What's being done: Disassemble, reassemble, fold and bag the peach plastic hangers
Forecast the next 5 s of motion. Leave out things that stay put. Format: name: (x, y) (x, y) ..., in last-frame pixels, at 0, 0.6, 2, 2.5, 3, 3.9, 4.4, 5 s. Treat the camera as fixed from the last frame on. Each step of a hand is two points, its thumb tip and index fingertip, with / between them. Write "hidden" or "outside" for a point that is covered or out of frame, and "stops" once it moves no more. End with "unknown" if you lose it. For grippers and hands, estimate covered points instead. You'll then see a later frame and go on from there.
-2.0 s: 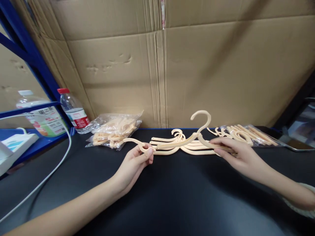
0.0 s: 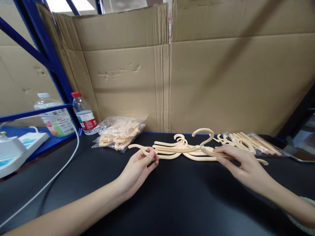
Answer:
peach plastic hanger: (201, 147) (206, 147) (197, 138) (192, 159) (192, 172) (187, 159) (190, 162) (189, 162)
peach plastic hanger: (182, 153) (182, 153) (182, 153) (182, 153) (182, 153) (182, 153) (188, 149) (187, 148)
peach hanger end piece: (143, 149) (148, 149) (141, 156) (138, 181) (140, 174) (142, 164) stops
left hand: (157, 150)/(154, 153) (160, 152)/(155, 155) (159, 158)/(154, 159) (177, 207)/(189, 186) (178, 211)/(186, 188) (176, 194)/(180, 168) (174, 194)/(182, 171) (175, 195)/(181, 171)
right hand: (218, 156)/(214, 155) (222, 157)/(216, 153) (218, 157)/(213, 153) (216, 171)/(215, 175) (221, 181)/(218, 186) (209, 167)/(208, 170) (211, 168)/(211, 173) (207, 168)/(201, 159)

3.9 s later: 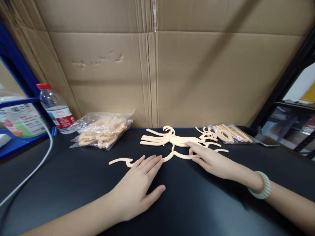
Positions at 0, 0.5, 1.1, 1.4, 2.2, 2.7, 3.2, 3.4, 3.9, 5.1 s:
peach plastic hanger: (170, 140) (172, 142) (172, 142) (172, 141) (172, 141) (172, 141) (172, 141) (172, 141) (172, 141) (193, 135)
peach hanger end piece: hidden hidden hidden hidden (215, 131) (196, 137) (157, 164) (153, 161) (146, 158) (131, 142)
left hand: (162, 187)/(167, 161) (161, 187)/(169, 164) (161, 187)/(168, 164) (161, 187)/(169, 164) (159, 187)/(171, 170) (171, 192)/(179, 175) (170, 167)/(166, 175) (167, 167)/(162, 175) (163, 163)/(156, 167) (146, 147)/(141, 150)
right hand: (194, 157)/(193, 161) (196, 159)/(196, 163) (192, 159)/(187, 151) (195, 149)/(190, 146) (219, 131)/(215, 134) (202, 137)/(208, 132) (186, 157)/(185, 154) (197, 146)/(194, 144) (193, 147)/(193, 148) (206, 141)/(204, 141)

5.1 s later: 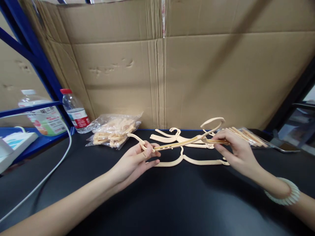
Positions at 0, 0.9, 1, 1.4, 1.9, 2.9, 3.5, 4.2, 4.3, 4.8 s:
peach plastic hanger: (202, 136) (198, 142) (197, 141) (189, 135) (189, 131) (184, 154) (184, 154) stops
peach hanger end piece: (142, 142) (139, 148) (138, 147) (133, 147) (133, 150) (139, 160) (138, 160) (139, 158) stops
left hand: (156, 147)/(151, 150) (157, 157)/(148, 157) (156, 155)/(147, 155) (149, 152)/(145, 152) (147, 150)/(146, 149) (171, 203)/(183, 187) (172, 202)/(177, 172) (171, 197)/(176, 169) (171, 197)/(177, 169) (171, 202)/(189, 192)
right hand: (215, 143)/(213, 143) (217, 146)/(213, 146) (216, 147)/(212, 146) (210, 150)/(205, 145) (210, 150)/(205, 146) (208, 167)/(211, 171) (210, 165)/(202, 165) (210, 163)/(203, 162) (211, 163)/(203, 163) (228, 134)/(222, 135)

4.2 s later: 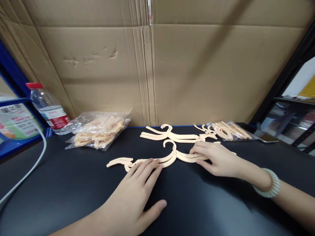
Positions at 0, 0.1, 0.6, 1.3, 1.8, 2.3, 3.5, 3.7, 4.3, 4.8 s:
peach plastic hanger: (168, 136) (168, 136) (168, 136) (168, 136) (168, 136) (168, 136) (170, 128) (178, 118) (191, 127) (194, 135)
peach hanger end piece: hidden hidden (209, 128) (208, 128) (201, 126) (158, 164) (135, 148) (131, 147) (125, 145) (129, 146)
left hand: (161, 198)/(166, 168) (161, 197)/(166, 169) (160, 204)/(179, 191) (161, 203)/(180, 191) (167, 195)/(177, 180) (171, 169)/(168, 176) (153, 153)/(148, 157) (151, 152)/(147, 152) (145, 149)/(141, 149) (145, 151)/(141, 154)
right hand: (200, 159)/(194, 159) (200, 159)/(194, 159) (217, 129)/(211, 130) (216, 131)/(212, 134) (209, 127)/(211, 128) (173, 173)/(175, 172) (196, 138)/(197, 140) (201, 133)/(198, 132) (205, 136)/(206, 138) (205, 139)/(208, 141)

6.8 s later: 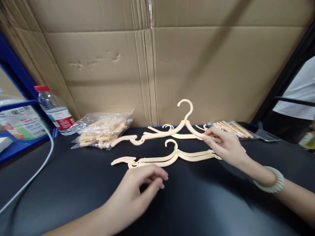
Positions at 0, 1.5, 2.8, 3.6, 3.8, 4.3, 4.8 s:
peach plastic hanger: (186, 121) (177, 147) stops
peach hanger end piece: (131, 138) (132, 154) stops
left hand: (161, 178)/(170, 178) (165, 199)/(172, 176) (165, 199)/(174, 179) (163, 193)/(180, 184) (161, 194)/(178, 184) (161, 191)/(179, 186) (161, 190)/(177, 187)
right hand: (203, 137)/(206, 141) (207, 159)/(207, 160) (209, 157)/(213, 159) (207, 172)/(212, 174) (206, 171)/(212, 174) (208, 143)/(209, 146) (211, 130)/(204, 131)

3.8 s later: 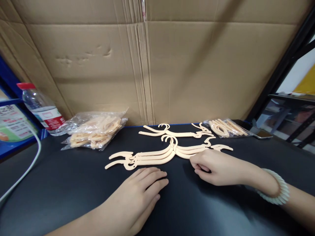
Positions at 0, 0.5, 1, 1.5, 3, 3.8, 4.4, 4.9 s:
peach plastic hanger: (165, 132) (165, 132) (165, 132) (165, 132) (165, 133) (176, 122) (179, 127) (177, 132)
peach hanger end piece: (200, 127) (200, 127) (201, 126) (202, 126) (139, 161) (113, 138) (118, 141) (120, 146)
left hand: (155, 195)/(172, 184) (155, 192)/(173, 186) (154, 191)/(171, 187) (155, 192)/(171, 187) (159, 170)/(153, 173) (131, 141)/(127, 143) (134, 146)/(129, 148) (136, 156)/(131, 157)
right hand: (201, 170)/(206, 173) (203, 142)/(203, 144) (206, 129)/(199, 129) (203, 128)/(200, 130) (189, 136)/(188, 137) (198, 135)/(195, 133) (202, 134)/(200, 135) (201, 135)/(198, 136)

